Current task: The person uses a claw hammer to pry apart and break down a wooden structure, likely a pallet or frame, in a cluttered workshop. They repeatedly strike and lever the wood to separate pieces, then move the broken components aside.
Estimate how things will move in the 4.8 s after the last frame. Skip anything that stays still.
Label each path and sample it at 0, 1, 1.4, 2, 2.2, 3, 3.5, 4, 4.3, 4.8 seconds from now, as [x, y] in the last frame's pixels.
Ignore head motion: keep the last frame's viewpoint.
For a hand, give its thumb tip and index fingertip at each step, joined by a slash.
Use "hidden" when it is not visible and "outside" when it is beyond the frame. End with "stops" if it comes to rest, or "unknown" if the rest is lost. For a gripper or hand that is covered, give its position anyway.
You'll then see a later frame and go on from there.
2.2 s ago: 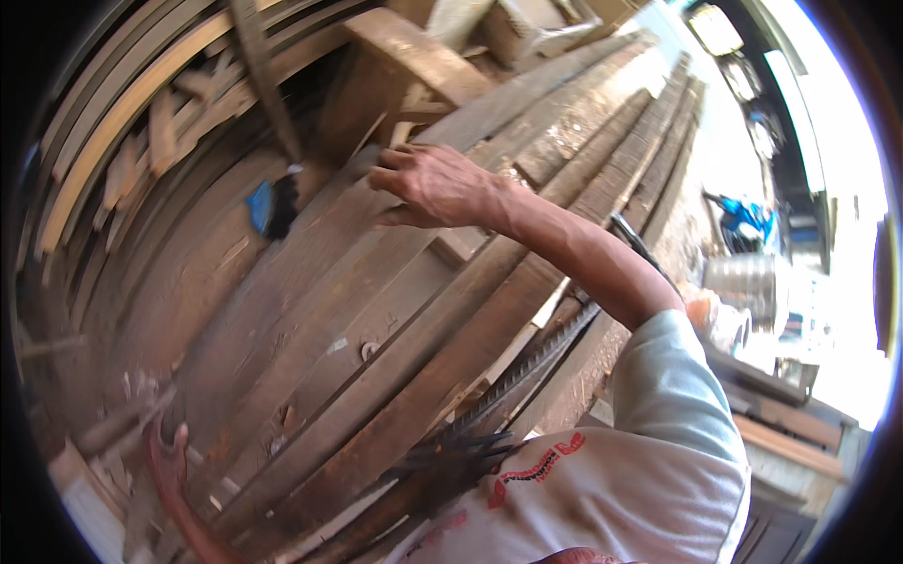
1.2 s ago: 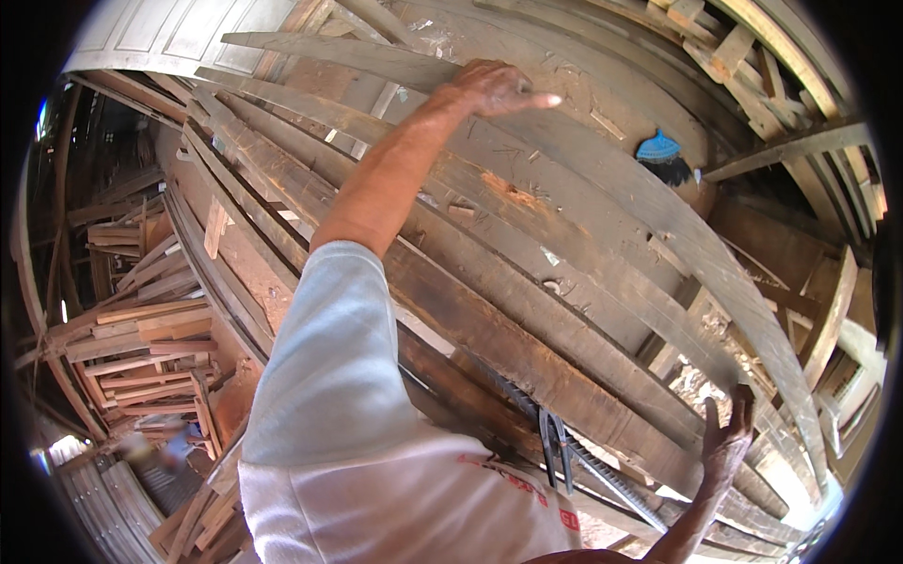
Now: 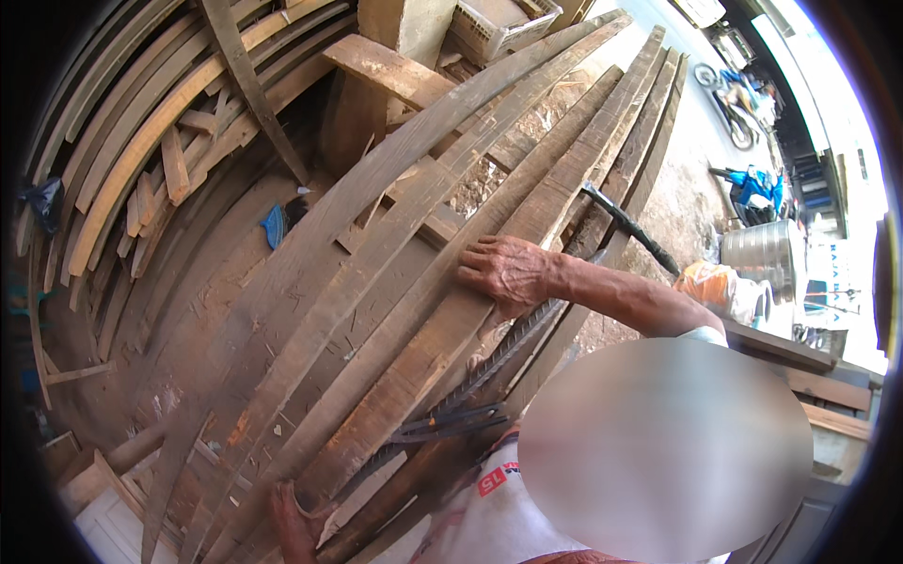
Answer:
thick brown wooden plank: [430, 352] [266, 288] [229, 335] [268, 277] [276, 269] [225, 376] stops
grey plank with orange scar: [346, 289] [346, 289] [346, 289] [346, 289] [346, 289] [314, 326] [302, 307] [289, 326] [278, 327] [453, 421]
left hand: [333, 515]/[287, 481] [228, 396]/[186, 369] [224, 399]/[184, 371] [220, 403]/[185, 374] [217, 401]/[180, 374] [267, 448]/[233, 428] [255, 409]/[222, 394] [256, 405]/[216, 395] [247, 399]/[207, 392] [330, 472]/[297, 459]
right hand: [485, 335]/[475, 274] [372, 216]/[348, 165] [370, 207]/[344, 162] [359, 216]/[339, 161] [350, 223]/[333, 170] [381, 280]/[354, 246] [395, 230]/[382, 205] [398, 227]/[391, 198] [393, 224]/[392, 197] [516, 313]/[519, 280]

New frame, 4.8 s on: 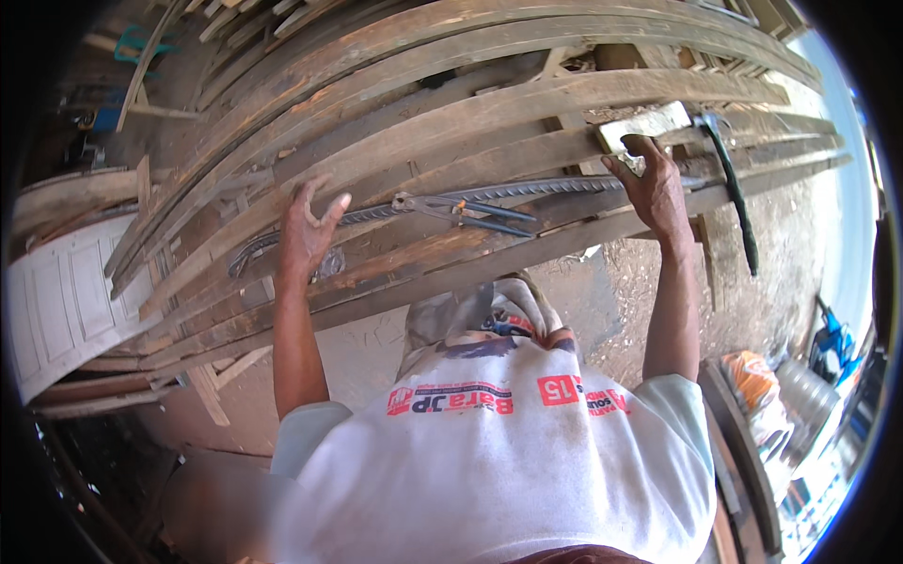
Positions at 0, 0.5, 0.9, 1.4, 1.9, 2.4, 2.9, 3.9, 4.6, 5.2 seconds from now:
claw hammer: [734, 183] [734, 183] [734, 183] [734, 183] [734, 183] [727, 174] [730, 178] [726, 166] [726, 170] [724, 179]
metal pincers: [466, 211] [466, 211] [466, 211] [466, 211] [466, 211] [466, 211] [483, 219] [409, 88] [406, 97] [406, 97]
ribbed rebar crowbar: [444, 200] [444, 200] [444, 200] [444, 200] [444, 200] [444, 200] [444, 200] [444, 200] [456, 201] [437, 181]
long dark wooden slat: [473, 271] [495, 260] [525, 240] [549, 246] [535, 235] [522, 248] [494, 265] stops
left hand: [347, 202]/[328, 177] [442, 304]/[422, 267] [425, 287]/[410, 261] [426, 288]/[409, 266] [420, 270]/[407, 263] [425, 277]/[412, 264] [452, 239]/[468, 194] [423, 106]/[395, 99] [421, 218]/[410, 190] [333, 200]/[338, 173]
right hand: [608, 163]/[625, 142] [603, 238]/[623, 209] [551, 213]/[568, 171] [663, 221]/[696, 197] [623, 279]/[645, 255] [720, 185]/[735, 183] [725, 194]/[734, 206] [720, 192]/[729, 200] [717, 197]/[728, 206] [714, 198]/[726, 210]

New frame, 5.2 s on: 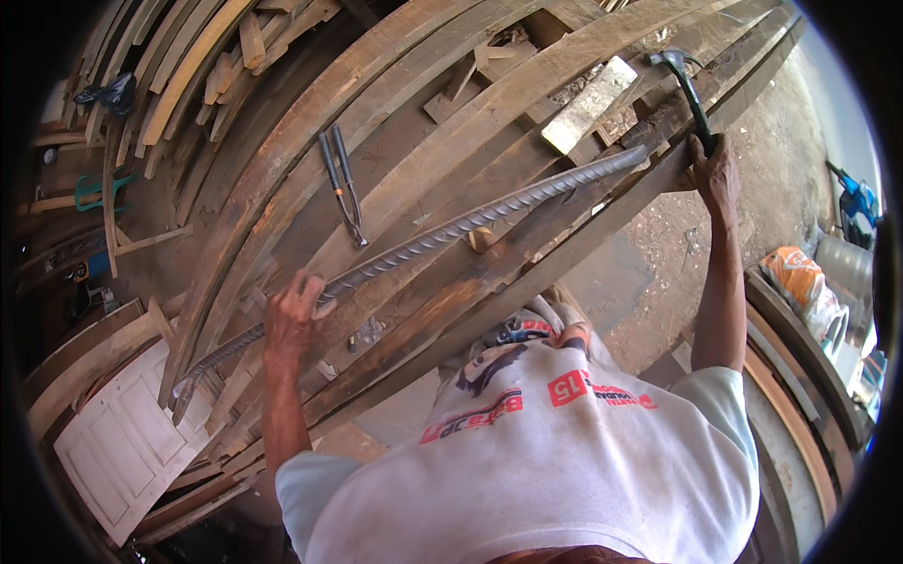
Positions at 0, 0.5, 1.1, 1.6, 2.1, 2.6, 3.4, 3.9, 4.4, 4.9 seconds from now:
claw hammer: [696, 110] [695, 109] [695, 102] [678, 195] [689, 272] [669, 291] [676, 274] [697, 300] [726, 301] [687, 261]
ribbed rebar crowbar: [409, 250] [387, 189] stops
long dark wooden slat: [487, 313] [487, 313] [587, 221] [583, 203] [567, 272] [469, 361] [607, 290] [633, 245] [539, 287] [506, 319]
left hand: [327, 304]/[319, 283] [328, 218]/[301, 179] [529, 288]/[520, 247] [535, 257]/[518, 235] [525, 315]/[507, 293] [475, 359]/[442, 339] [591, 315]/[555, 272] [620, 272]/[591, 233] [487, 375]/[461, 351] [493, 352]/[453, 326]
right hand: [692, 136]/[710, 141] [692, 139]/[711, 145] [686, 126]/[696, 133] [667, 219]/[671, 219] [678, 295]/[681, 287] [664, 283]/[661, 287] [670, 295]/[670, 284] [694, 322]/[694, 314] [711, 322]/[705, 309] [680, 275]/[677, 272]

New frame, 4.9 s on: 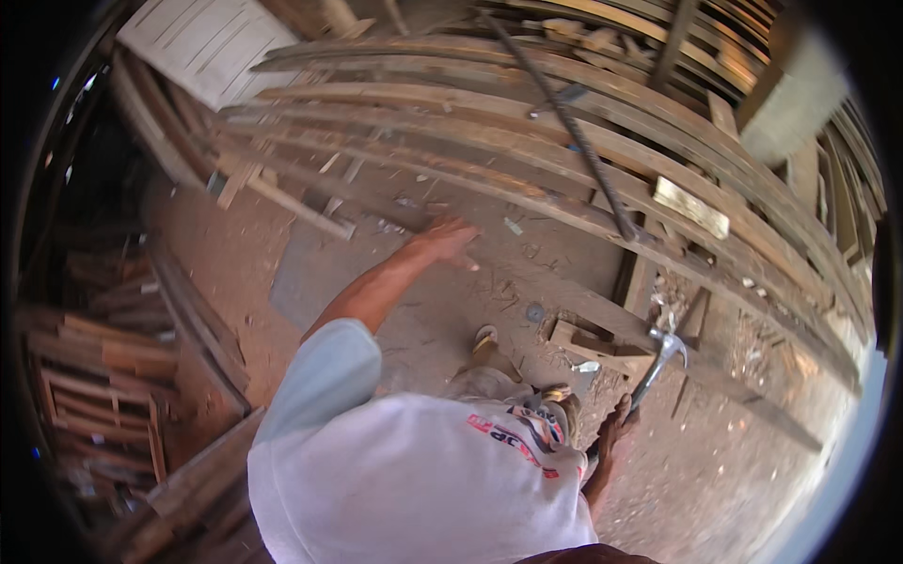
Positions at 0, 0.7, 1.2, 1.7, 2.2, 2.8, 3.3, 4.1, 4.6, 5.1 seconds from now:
claw hammer: [642, 388] [672, 395] [635, 375] [624, 356] [649, 405] [687, 375] [686, 403] [753, 436] [702, 435] [701, 417]
long dark wooden slat: [508, 265] [522, 268] [535, 262] [550, 263] [538, 255] [613, 293] [618, 304] [529, 288] [526, 261] [569, 295]
left hand: [471, 272]/[477, 231] [469, 264]/[482, 228] [460, 261]/[473, 221] [510, 272]/[540, 238] [402, 228]/[422, 194] [601, 311]/[598, 265] [599, 323]/[595, 272] [491, 283]/[491, 247] [519, 286]/[520, 242] [501, 285]/[508, 243]
right hand: [626, 395]/[617, 408] [656, 404]/[641, 419] [618, 391]/[612, 408] [600, 370]/[593, 388] [627, 416]/[613, 432] [673, 396]/[663, 406] [676, 423]/[666, 427] [720, 448]/[720, 444] [694, 428]/[695, 437] [677, 432]/[677, 442]

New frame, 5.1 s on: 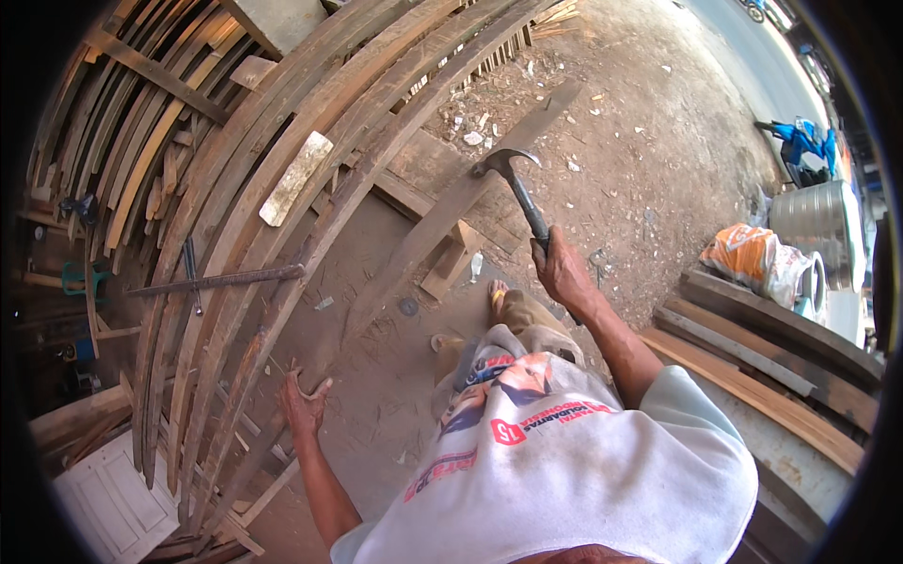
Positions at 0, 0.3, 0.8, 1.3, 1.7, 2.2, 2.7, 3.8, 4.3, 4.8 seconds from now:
claw hammer: [529, 209] [513, 200] [731, 86] [627, 124] [819, 174] [795, 89] [614, 123] [591, 136] [517, 202] [513, 203]
long dark wooden slat: [360, 317] [357, 301] [370, 305] [367, 310] [359, 314] [356, 318] [353, 314] [338, 327] [337, 342] [335, 357]
left hand: [331, 386]/[297, 368] [351, 347]/[313, 318] [357, 345]/[328, 334] [355, 342]/[328, 333] [353, 345]/[326, 335] [350, 348]/[322, 340] [347, 339]/[318, 329] [355, 329]/[323, 317] [361, 329]/[329, 312] [292, 437]/[256, 417]
right hand: [534, 245]/[549, 244] [523, 235]/[538, 231] [684, 143]/[672, 134] [618, 148]/[626, 171] [763, 105]/[742, 118] unknown

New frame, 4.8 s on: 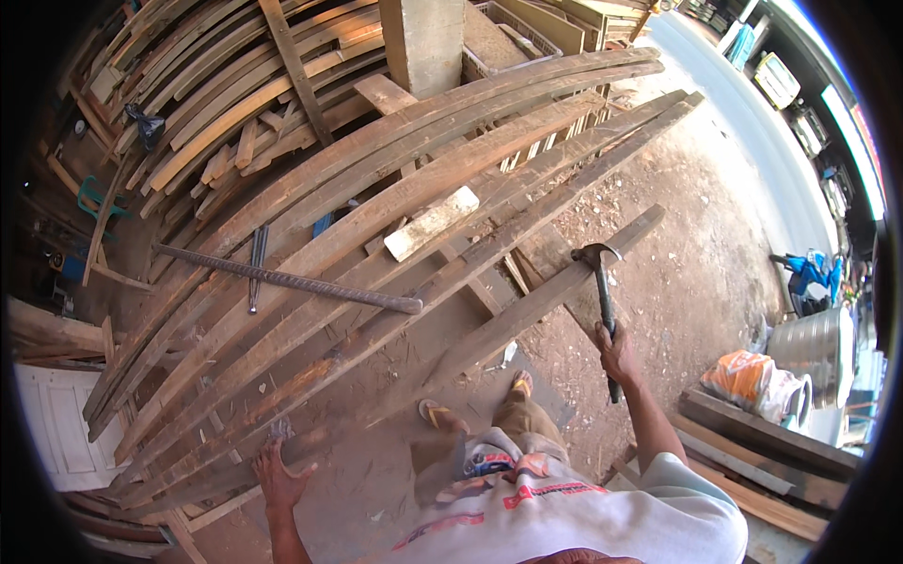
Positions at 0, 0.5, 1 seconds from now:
claw hammer: [605, 307] [648, 298] [624, 317]
long dark wooden slat: [388, 402] [417, 390] [479, 368]
left hand: [313, 469]/[277, 436] [339, 440]/[305, 422] [494, 359]/[448, 360]
right hand: [601, 324]/[606, 334] [629, 319]/[626, 335] [615, 337]/[614, 353]

